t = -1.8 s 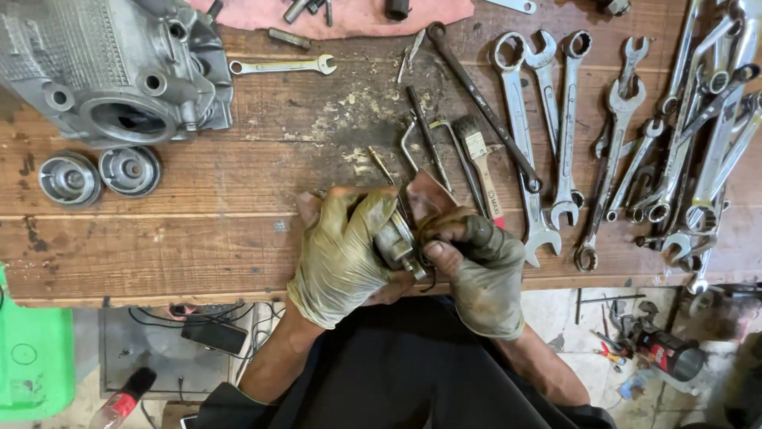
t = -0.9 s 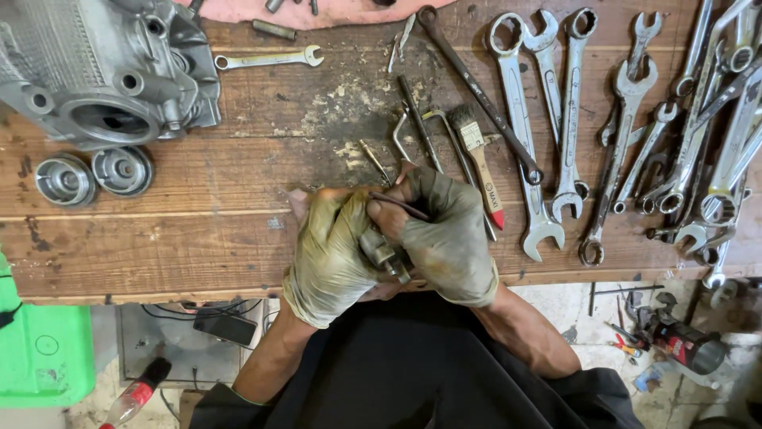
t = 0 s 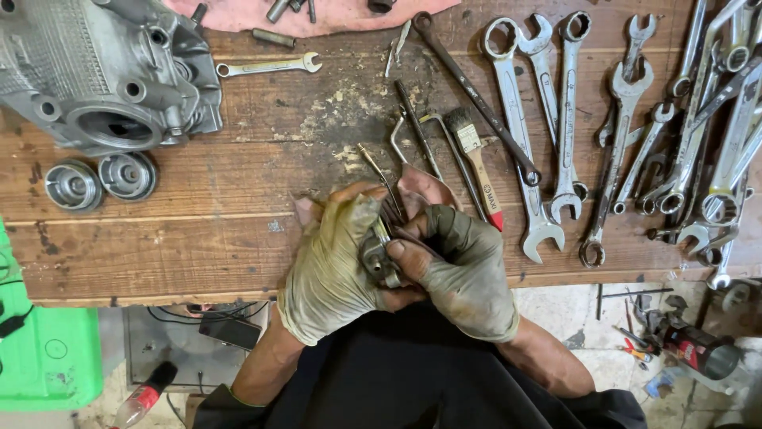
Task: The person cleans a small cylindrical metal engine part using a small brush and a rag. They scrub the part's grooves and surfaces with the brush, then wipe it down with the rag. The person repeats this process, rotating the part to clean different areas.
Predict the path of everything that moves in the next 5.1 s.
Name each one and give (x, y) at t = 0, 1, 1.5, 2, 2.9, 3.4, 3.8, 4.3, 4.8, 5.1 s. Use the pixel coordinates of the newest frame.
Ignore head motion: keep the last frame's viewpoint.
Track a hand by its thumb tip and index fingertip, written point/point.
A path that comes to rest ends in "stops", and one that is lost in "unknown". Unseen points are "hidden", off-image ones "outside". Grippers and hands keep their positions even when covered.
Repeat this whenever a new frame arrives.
round metal engine cover: (380, 254) (375, 252) (376, 248) (368, 229) (380, 252) (379, 249) (385, 249) (379, 242) (373, 232) (368, 226)
small flat dark scrubbing tool: (413, 242) (415, 251) (408, 224) (416, 251) (399, 205) (411, 224) (419, 231) (423, 256) (419, 256) (415, 246)
left hand: (402, 271)/(368, 209) (413, 273)/(383, 201) (414, 267)/(385, 196) (417, 257)/(387, 189) (425, 260)/(398, 205) (420, 266)/(389, 197) (423, 278)/(392, 207) (415, 270)/(385, 199) (416, 274)/(388, 196) (414, 272)/(392, 191)
right hand: (394, 233)/(401, 235) (393, 248)/(398, 246) (390, 228)/(399, 229) (388, 240)/(396, 247) (376, 203)/(384, 212) (391, 231)/(391, 222) (403, 239)/(397, 233) (403, 251)/(405, 247) (396, 256)/(407, 246) (384, 242)/(396, 233)

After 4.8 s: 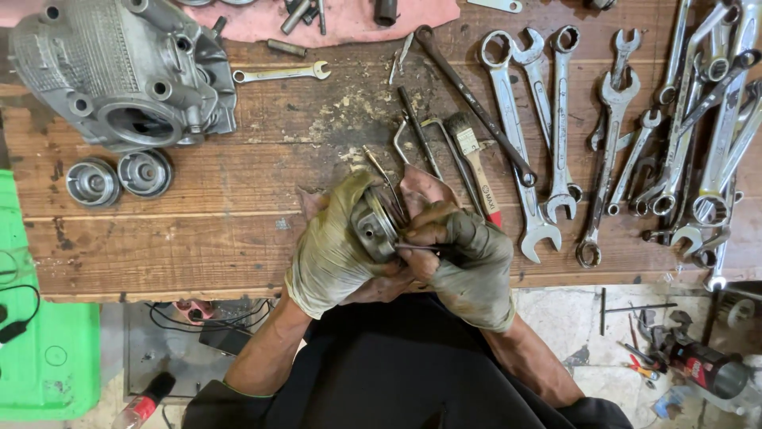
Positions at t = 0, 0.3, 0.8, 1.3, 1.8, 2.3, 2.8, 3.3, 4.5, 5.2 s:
round metal engine cover: (376, 225) (372, 219) (361, 208) (354, 195) (358, 203) (343, 190) (318, 186) (300, 194) (323, 187) (355, 241)
dirty pinkish-brown rag: (417, 205) (417, 205) (417, 205) (417, 205) (417, 205) (417, 205) (417, 205) (417, 205) (374, 198) (407, 196)
small flat dark scrubbing tool: (420, 248) (416, 235) (407, 234) (397, 223) (404, 234) (398, 213) (440, 171) hidden (490, 167) (490, 167)
left hand: (418, 265)/(391, 192) (415, 263)/(395, 187) (372, 243)/(363, 169) (364, 219)/(364, 166) (356, 211)/(349, 157) (335, 191)/(329, 157) (276, 184)/(305, 148) (271, 206)/(274, 154) (282, 173)/(295, 141) (365, 275)/(359, 170)
right hand: (398, 247)/(409, 238) (388, 232)/(399, 223) (382, 232)/(394, 224) (370, 229)/(382, 216) (383, 234)/(394, 225) (372, 214)/(382, 210) (440, 174)/(433, 152) (478, 160)/(467, 143) (396, 212)/(402, 197) (415, 137)/(418, 141)

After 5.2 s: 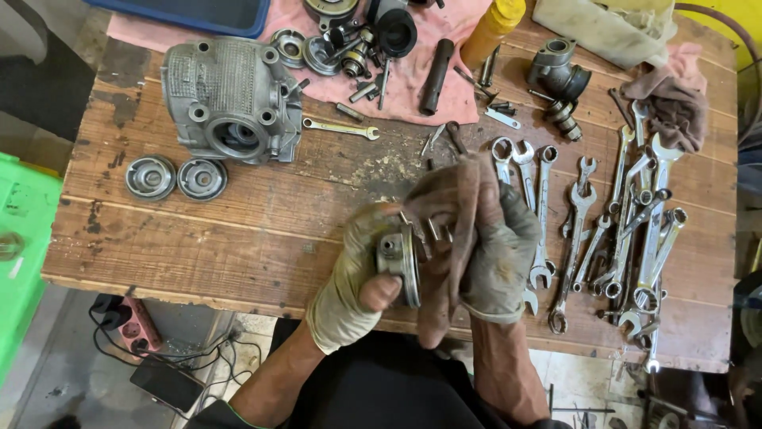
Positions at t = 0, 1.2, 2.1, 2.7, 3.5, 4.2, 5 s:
round metal engine cover: (399, 262) (370, 263) (395, 249) (368, 242) (375, 247) (379, 243) (381, 253)
dirty pinkish-brown rag: (449, 232) (394, 207) (418, 230) (399, 269) (414, 260) (398, 281) (415, 275)
left hand: (407, 289)/(409, 209) (354, 236)/(388, 219) (428, 238)/(426, 227) (357, 220)/(368, 207) (367, 229)/(379, 221) (375, 226)/(390, 223) (375, 247)/(396, 235)
right hand: (461, 192)/(459, 196) (387, 262)/(386, 247) (407, 248)/(414, 237) (378, 259)/(386, 239) (437, 241)/(435, 234) (384, 259)/(387, 258) (386, 236)/(391, 240)

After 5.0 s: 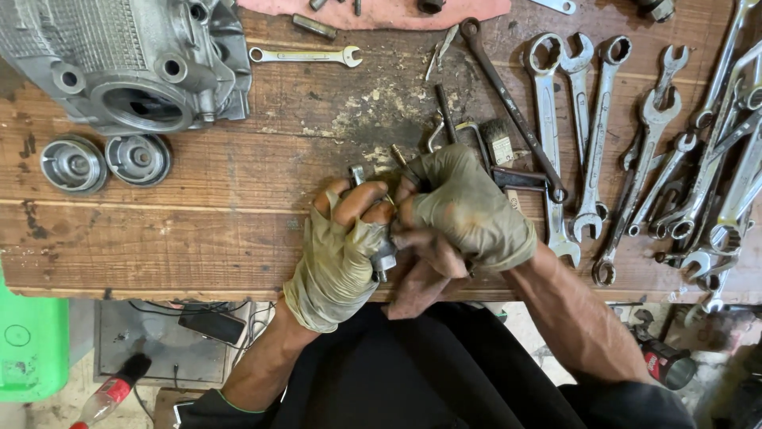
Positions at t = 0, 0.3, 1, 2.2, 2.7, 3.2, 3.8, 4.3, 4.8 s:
round metal engine cover: (379, 236) (380, 239) (381, 246) (370, 222) (367, 232) (360, 237) (364, 246) (368, 249) (359, 249)
dirty pinkish-brown rag: (424, 265) (425, 265) (422, 273) (421, 281) (415, 279) (403, 264) (396, 249) (416, 276) (411, 287)
left hand: (370, 232)/(397, 207) (371, 235)/(393, 208) (388, 233)/(389, 213) (394, 275)/(351, 163) (389, 266)/(376, 201) (393, 297)/(336, 166) (396, 289)/(365, 202) (395, 289)/(366, 203) (395, 293)/(360, 203)
right hand: (384, 210)/(391, 214) (377, 202)/(386, 212) (380, 208)/(385, 212) (397, 255)/(406, 255) (405, 233)/(404, 219) (396, 261)/(390, 266) (396, 270)/(394, 278) (372, 233)/(400, 237) (386, 240)/(394, 252)

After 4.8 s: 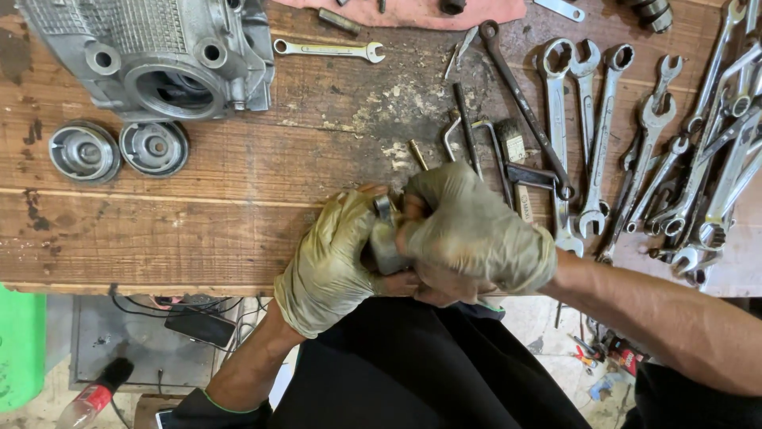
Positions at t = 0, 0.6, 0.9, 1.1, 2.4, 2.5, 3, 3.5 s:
round metal engine cover: (385, 240) (388, 242) (387, 239) (382, 245) (406, 240) (415, 248) (402, 242) (407, 227)
dirty pinkish-brown rag: (438, 276) (446, 275) (436, 229) (394, 184) (449, 259) (455, 263) (474, 218) (439, 282)
left hand: (420, 284)/(386, 195) (418, 287)/(386, 194) (420, 281)/(394, 197) (419, 279)/(390, 199) (414, 252)/(403, 197) (416, 254)/(409, 202) (403, 300)/(372, 174) (376, 227)/(391, 164)
right hand: (410, 232)/(422, 242) (403, 233)/(414, 243) (403, 157)/(404, 169) (398, 239)/(407, 237) (436, 244)/(442, 245) (428, 216)/(442, 224) (497, 183)/(510, 172) (433, 280)/(427, 276)

